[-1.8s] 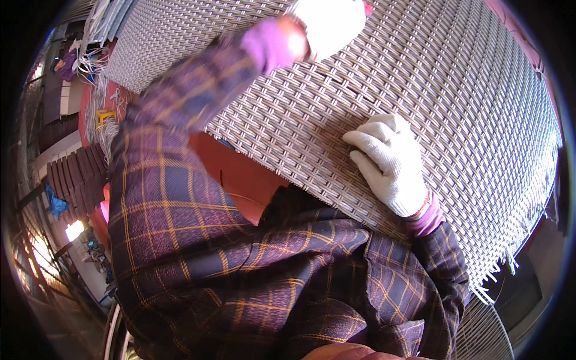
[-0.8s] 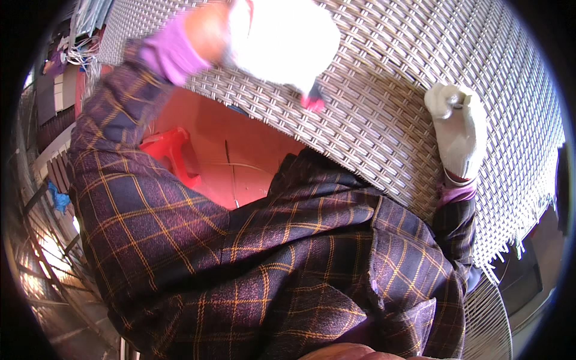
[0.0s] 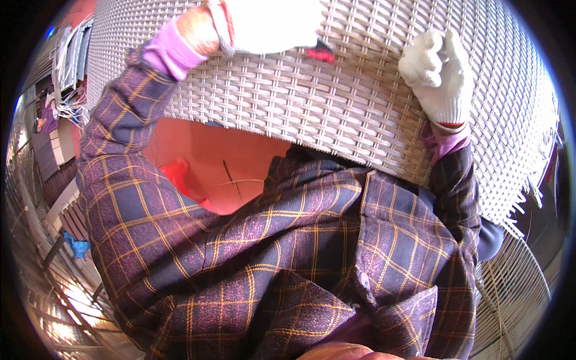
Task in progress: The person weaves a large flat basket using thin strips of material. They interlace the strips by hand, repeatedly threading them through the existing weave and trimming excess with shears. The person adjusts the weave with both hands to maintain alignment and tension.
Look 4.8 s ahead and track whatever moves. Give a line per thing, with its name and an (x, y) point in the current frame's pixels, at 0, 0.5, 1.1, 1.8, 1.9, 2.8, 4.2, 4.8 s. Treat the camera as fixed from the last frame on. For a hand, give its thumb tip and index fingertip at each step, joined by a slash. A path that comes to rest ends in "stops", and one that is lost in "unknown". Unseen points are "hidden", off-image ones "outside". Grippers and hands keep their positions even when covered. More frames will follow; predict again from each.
red-handled shears: (320, 51) (325, 114) (303, 113) (335, 154) (336, 151) hidden (363, 26) (400, 90)
left hand: (301, 53)/(312, 42) (306, 63)/(311, 74) (276, 89)/(308, 72) (318, 138)/(334, 129) (318, 132)/(335, 125) outside (311, 47)/(343, 22) (370, 64)/(396, 58)
right hand: (451, 32)/(433, 45) (465, 30)/(445, 41) (457, 26)/(428, 33) (447, 28)/(423, 55) (447, 27)/(424, 53) (413, 71)/(407, 55) (412, 142)/(418, 120) (415, 141)/(422, 127)

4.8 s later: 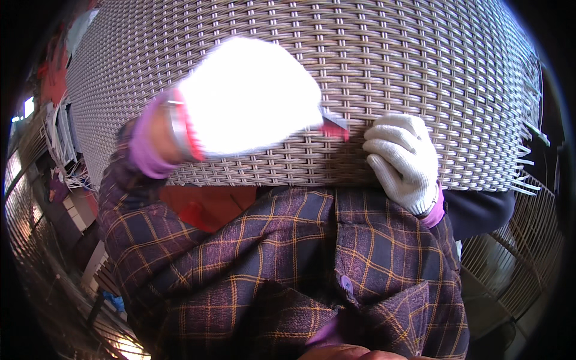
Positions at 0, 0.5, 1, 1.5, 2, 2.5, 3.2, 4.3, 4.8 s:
large woven wicker panel: (311, 54) (311, 54) (311, 54) (311, 54) (248, 36) (285, 21) (284, 3) outside outside
red-handled shears: (332, 124) (347, 81) (113, 53) (82, 211) hidden hidden hidden (288, 154) (288, 154)
left hand: (298, 112)/(320, 95) (265, 117)/(257, 109) (114, 63)/(116, 64) (108, 187)/(110, 183) (240, 163)/(239, 164) (180, 138)/(184, 128) (170, 165)/(170, 128) (261, 43)/(282, 22) (282, 44)/(302, 24)
right hand: (371, 158)/(371, 145) (376, 152)/(365, 146) (377, 146)/(366, 142) (375, 147)/(365, 141) (339, 191)/(306, 148) (390, 167)/(385, 127) (400, 171)/(386, 146) unknown

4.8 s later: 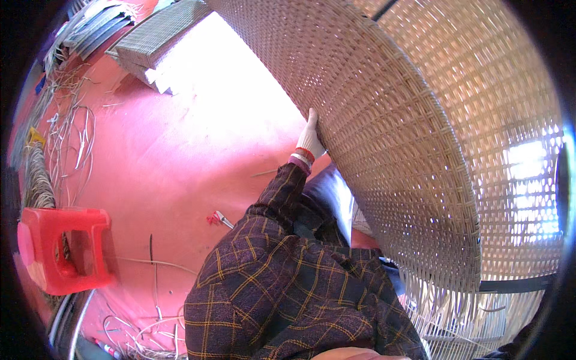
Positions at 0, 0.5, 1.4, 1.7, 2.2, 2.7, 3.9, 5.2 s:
large woven wicker panel: (423, 117) (416, 101) (410, 108) (399, 113) (370, 133) (358, 169) (328, 189) (353, 163)
left hand: (312, 108)/(330, 110) (316, 117)/(329, 125) (312, 127)/(321, 138) (304, 131)/(308, 145) (283, 132)/(281, 143) (280, 127)/(286, 134) (279, 120)/(280, 136) (383, 280)/(381, 279)

